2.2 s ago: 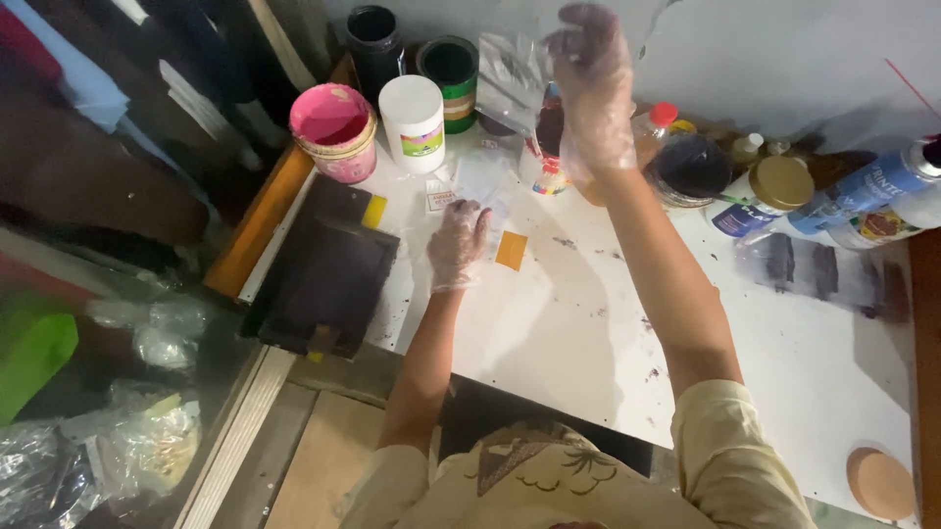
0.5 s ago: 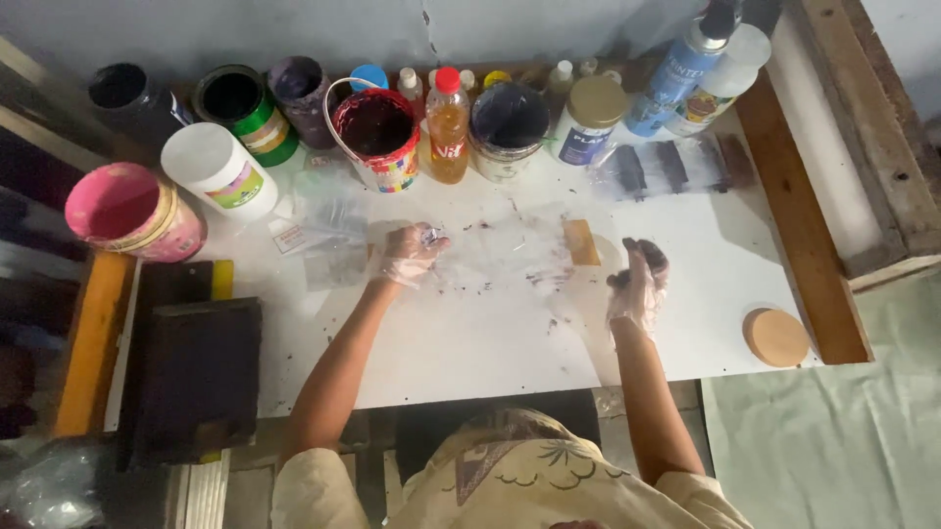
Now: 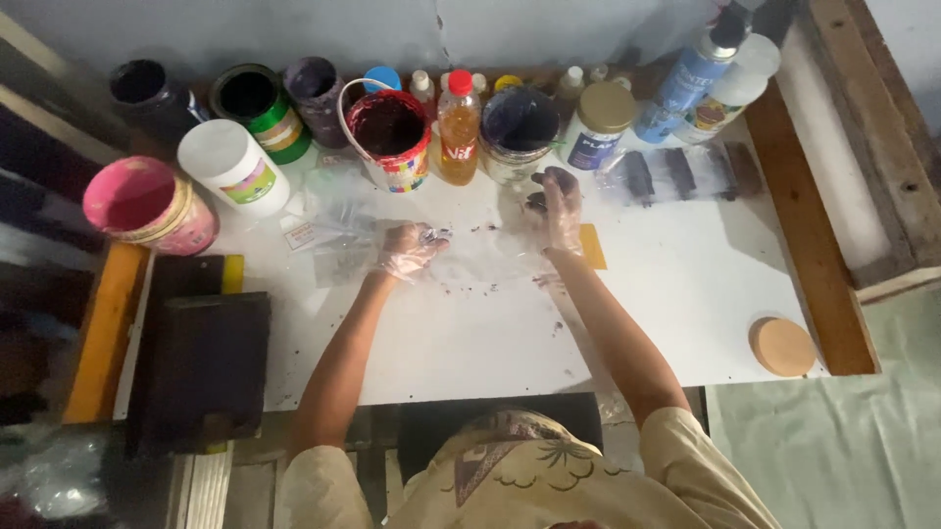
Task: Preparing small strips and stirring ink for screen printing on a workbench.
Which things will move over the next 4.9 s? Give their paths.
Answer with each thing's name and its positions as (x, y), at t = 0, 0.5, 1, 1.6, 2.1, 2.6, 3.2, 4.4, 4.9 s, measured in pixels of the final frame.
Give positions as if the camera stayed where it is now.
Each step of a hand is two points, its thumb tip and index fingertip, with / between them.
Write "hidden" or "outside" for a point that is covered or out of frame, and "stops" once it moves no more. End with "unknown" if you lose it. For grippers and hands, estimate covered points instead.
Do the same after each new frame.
clear plastic strip: (497, 253) (475, 256) (481, 255) (497, 257) (508, 251) stops
white tub of dark ink: (519, 131) (519, 131) (519, 131) (519, 131) (519, 131) (518, 126) (519, 134) (514, 160) (509, 157)
ink-stained green spatula: hidden hidden hidden hidden hidden (545, 146) (547, 162) (539, 186) (534, 194)
left hand: (442, 238)/(430, 239) (419, 245)/(403, 245) (457, 236)/(444, 204) (423, 220)/(426, 207) (406, 211)/(433, 211) (494, 155)/(499, 161) (495, 164)/(478, 148) (493, 188)/(469, 167) (486, 188)/(465, 166)
right hand: (549, 174)/(556, 165) (543, 184)/(546, 181) (535, 185)/(539, 181) (591, 178)/(592, 173) (616, 171)/(620, 162) (534, 150)/(543, 132) (555, 176)/(562, 158) (560, 190)/(549, 187) (536, 199)/(536, 190)

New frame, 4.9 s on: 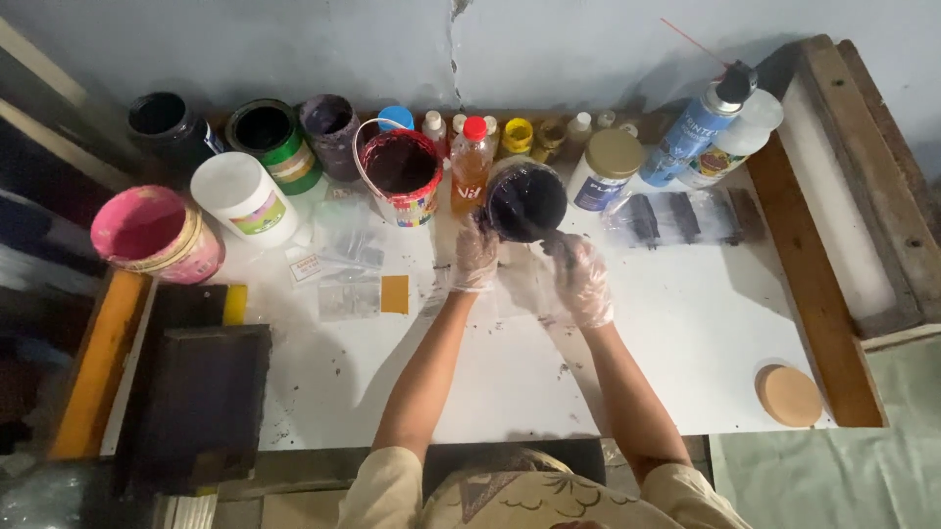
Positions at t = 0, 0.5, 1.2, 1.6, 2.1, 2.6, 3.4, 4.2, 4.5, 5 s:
white tub of dark ink: (525, 200) (532, 203) (533, 203) (533, 205) (540, 206) (544, 206) (535, 203) (525, 205) stops
ink-stained green spatula: (550, 238) (546, 233) (547, 244) (549, 232) (568, 232) (574, 230) (573, 234) (580, 234) (568, 235) (575, 232)
left hand: (499, 227)/(479, 204) (508, 226)/(484, 201) (502, 228)/(490, 208) (506, 229)/(487, 206) (514, 232)/(502, 209) (519, 235)/(506, 217) (511, 233)/(493, 212) (494, 223)/(481, 203) stops
right hand: (553, 243)/(552, 235) (539, 253)/(544, 245) (541, 260)/(540, 245) (540, 255)/(546, 239) (551, 253)/(553, 239) (570, 239)/(574, 238) (613, 234)/(584, 240) (614, 237)/(601, 243) (584, 233)/(582, 235) (595, 227)/(586, 228)

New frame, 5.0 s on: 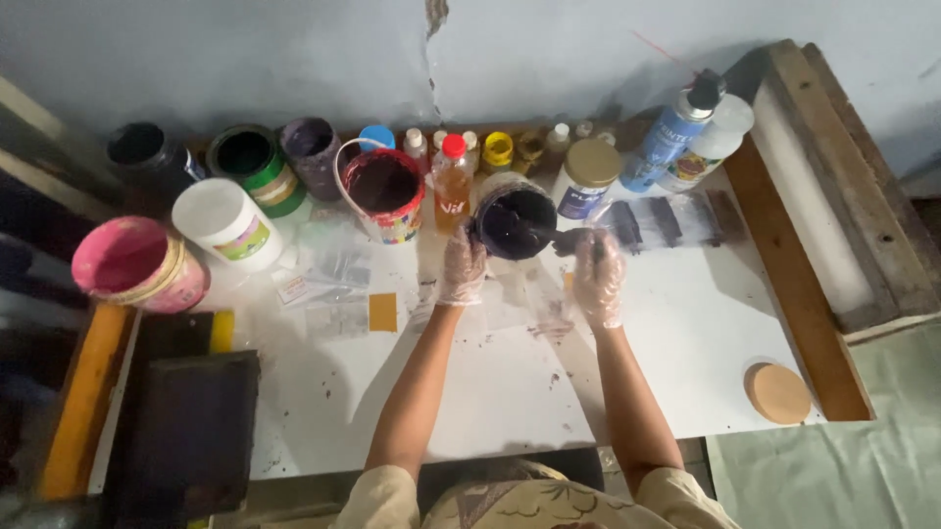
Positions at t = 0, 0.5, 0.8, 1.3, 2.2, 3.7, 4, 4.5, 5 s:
ink-stained green spatula: (560, 240) (570, 236) (555, 246) (534, 256) (553, 252) (578, 246) (563, 257) (560, 252) (538, 248)
right hand: (579, 234)/(570, 235) (578, 240)/(574, 240) (567, 247)/(565, 252) (531, 270)/(529, 259) (574, 243)/(563, 253) (584, 250)/(585, 252) (582, 259)/(570, 265) (576, 257)/(564, 264) (529, 258)/(528, 253)

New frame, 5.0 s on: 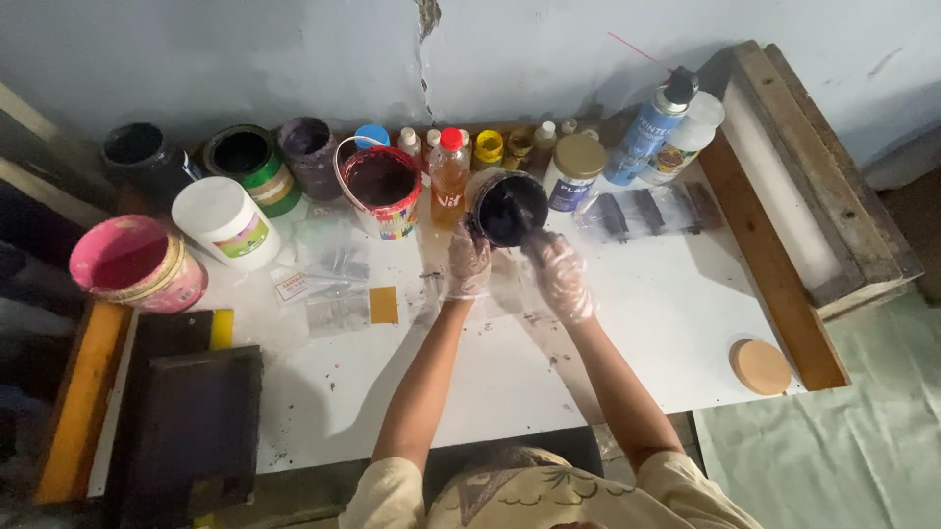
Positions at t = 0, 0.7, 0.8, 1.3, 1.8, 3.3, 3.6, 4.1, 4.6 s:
white tub of dark ink: (509, 207) (515, 215) (516, 215) (514, 213) (521, 215) (518, 214) (520, 215) (525, 219) (515, 213)
ink-stained green spatula: (532, 235) (537, 257) (536, 259) (539, 267) (540, 274) (538, 263) (533, 254) (548, 264) (519, 262)
left hand: (487, 235)/(464, 214) (491, 237)/(475, 208) (491, 235)/(474, 209) (495, 234)/(470, 215) (496, 232)/(476, 215) (487, 230)/(472, 210) (488, 234)/(475, 209) (492, 241)/(485, 210) (487, 233)/(470, 209)
right hand: (524, 245)/(523, 241) (541, 259)/(542, 259) (542, 262)/(541, 265) (559, 279)/(551, 282) (544, 279)/(548, 268) (540, 267)/(535, 264) (531, 266)/(531, 256) (541, 264)/(542, 259) (520, 269)/(518, 262)

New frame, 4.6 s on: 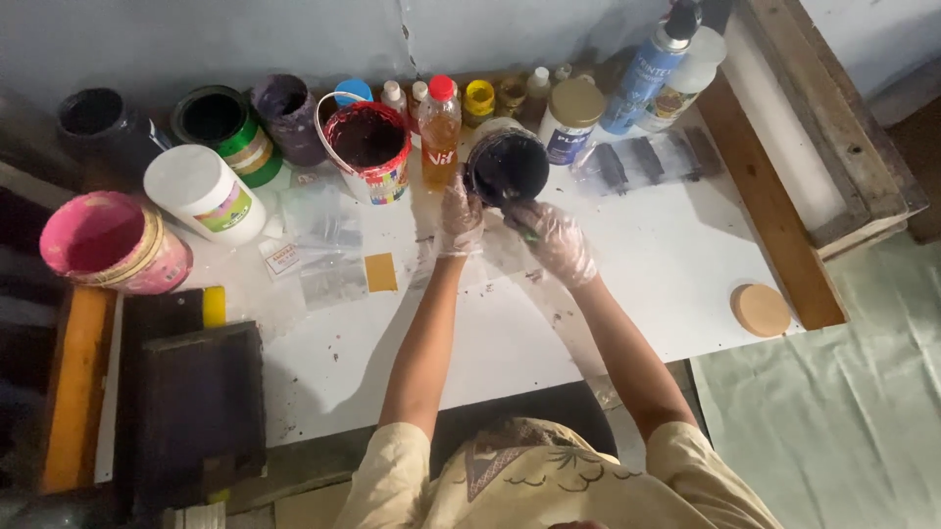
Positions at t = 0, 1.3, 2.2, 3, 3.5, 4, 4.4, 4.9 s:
ink-stained green spatula: (515, 213) (542, 185) (514, 195) (524, 195) (524, 194) (528, 192) (530, 178) (536, 198)
right hand: (516, 221)/(514, 214) (534, 192)/(527, 183) (521, 198)/(521, 191) (534, 199)/(529, 195) (534, 195)/(527, 191) (535, 196)/(530, 188) (538, 190)/(534, 181) (535, 203)/(536, 200)

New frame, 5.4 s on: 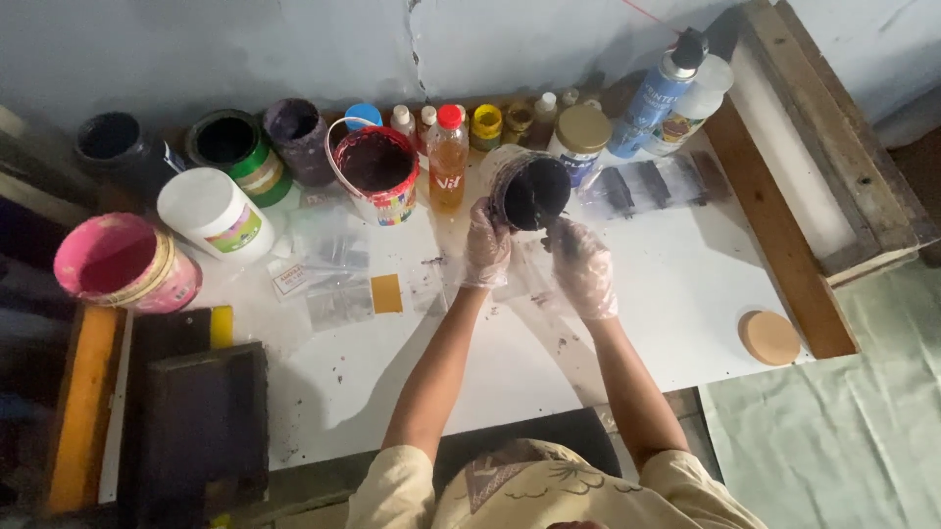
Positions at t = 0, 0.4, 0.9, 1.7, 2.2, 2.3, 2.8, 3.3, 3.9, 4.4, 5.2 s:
white tub of dark ink: (531, 190) (524, 185) (519, 188) stops
ink-stained green spatula: (551, 225) (556, 211) (560, 208) (560, 208) (549, 211) (555, 209) (541, 211) (526, 207) (527, 204) (543, 211) (544, 199)
left hand: (504, 218)/(489, 194) (494, 213)/(483, 193) (489, 212)/(481, 193) (485, 211)/(477, 191) (493, 211)/(482, 196) (494, 210)/(483, 196) (491, 219)/(472, 194) stops
right hand: (555, 231)/(550, 234) (563, 224)/(559, 216) (564, 220)/(560, 206) (561, 220)/(552, 216) (551, 224)/(544, 210) (554, 223)/(545, 209) (544, 223)/(540, 210) (539, 219)/(537, 208) (538, 208)/(535, 202) (541, 210)/(548, 203) (544, 220)/(535, 210)

